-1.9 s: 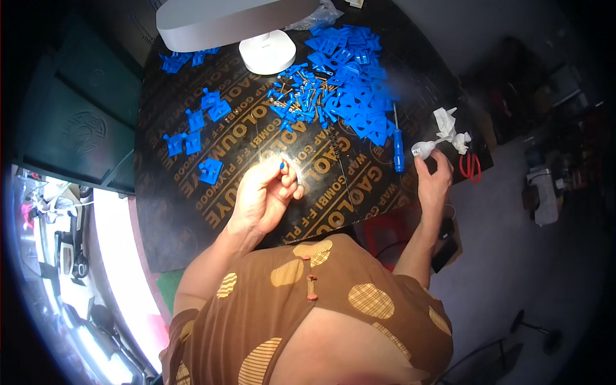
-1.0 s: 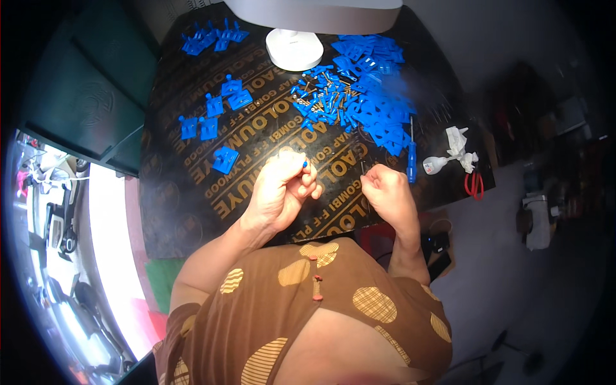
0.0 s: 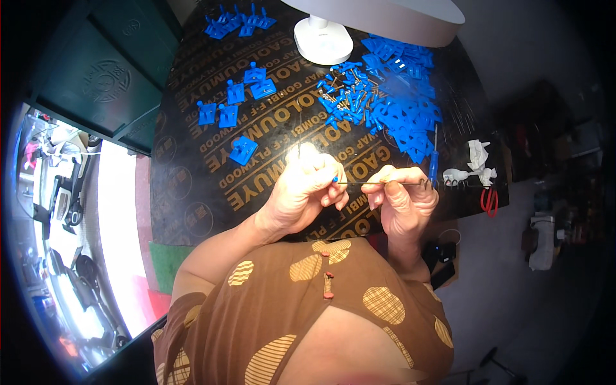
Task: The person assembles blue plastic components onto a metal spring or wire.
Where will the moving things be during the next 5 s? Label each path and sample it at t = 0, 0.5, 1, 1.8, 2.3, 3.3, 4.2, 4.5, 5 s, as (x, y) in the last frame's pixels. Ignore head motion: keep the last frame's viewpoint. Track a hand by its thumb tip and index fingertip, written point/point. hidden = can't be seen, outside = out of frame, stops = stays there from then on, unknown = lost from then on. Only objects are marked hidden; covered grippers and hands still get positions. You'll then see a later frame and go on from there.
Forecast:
metal wire with coiled spring: (428, 185) (429, 184) (428, 182) (431, 185) (421, 183) (366, 121) (333, 121) (336, 122) (337, 126)
small blue plastic cap: (335, 179) (336, 180) (337, 178) (336, 179) (335, 174) (323, 155) (318, 156) stops
left hand: (330, 167)/(333, 184) (331, 170)/(335, 184) (332, 169)/(333, 182) (334, 166)/(334, 186) (332, 163)/(334, 175) (312, 147)/(323, 158) (313, 163)/(315, 159) (307, 159)/(314, 159) (305, 158)/(311, 161)
right hand: (389, 184)/(388, 181) (389, 183)/(388, 177) (387, 182)/(386, 174) (387, 181)/(385, 176) (374, 178)/(371, 173) (339, 143)/(343, 144) (317, 137)/(329, 145) (317, 141)/(329, 149) (316, 148)/(331, 155)

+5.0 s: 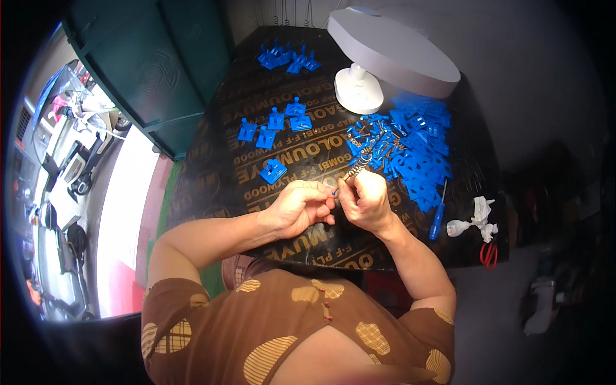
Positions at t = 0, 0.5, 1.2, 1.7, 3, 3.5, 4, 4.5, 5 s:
left hand: (327, 191)/(331, 194) (328, 196)/(337, 198) (329, 196)/(337, 184) (329, 197)/(336, 190) (360, 141)/(359, 144) stops
right hand: (338, 182)/(350, 191) (344, 184)/(353, 194) (347, 176)/(356, 183) (346, 176)/(354, 180) (346, 176)/(353, 178) (341, 177)/(353, 178) (346, 175)/(348, 175) (346, 176)/(344, 170) (345, 176)/(343, 172)

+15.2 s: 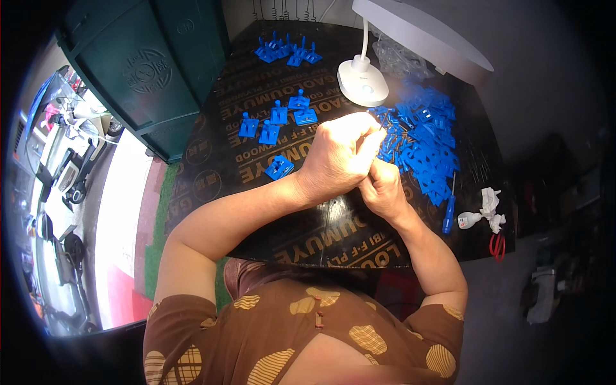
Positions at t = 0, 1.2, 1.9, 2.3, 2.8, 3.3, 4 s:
metal wire with coiled spring: hidden hidden hidden hidden hidden (378, 144) (397, 145)
left hand: (379, 133)/(374, 141) (378, 135)/(373, 141) (379, 134)/(373, 142) (380, 137)/(372, 142) (379, 133)/(377, 138) (352, 136)/(352, 114) (348, 181)/(349, 183)
right hand: (355, 170)/(355, 167) (353, 170)/(356, 168) (355, 169)/(356, 168) (355, 170)/(356, 168) (354, 168)/(359, 168) (364, 152)/(367, 163) (377, 149)/(376, 157)

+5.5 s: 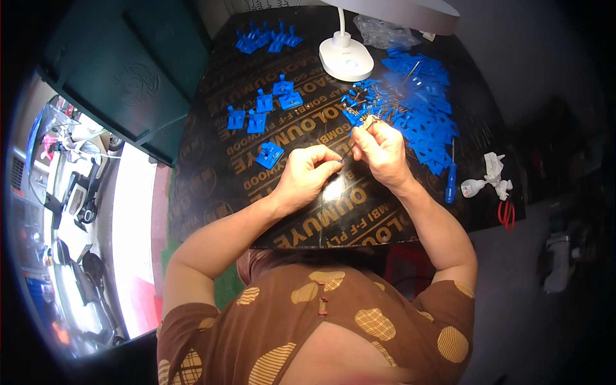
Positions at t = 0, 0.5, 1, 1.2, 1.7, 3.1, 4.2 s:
metal wire with coiled spring: (373, 119) (385, 113) (359, 116) (353, 114) (349, 119) (350, 130) (369, 121)
small blue plastic cap: (342, 160) (343, 151) (345, 116) (346, 98) (347, 59) (352, 79) hidden
left hand: (340, 163)/(341, 165) (342, 161)/(343, 150) (340, 152)/(347, 171) (355, 182)/(354, 192) (350, 171)/(344, 177) (344, 186)/(335, 190) (349, 191)/(343, 187)
right hand: (353, 131)/(356, 144) (362, 122)/(362, 130) (366, 121)/(362, 113) (368, 121)/(364, 113) (369, 118)/(367, 100) (345, 138)/(348, 145) (364, 120)/(365, 133)

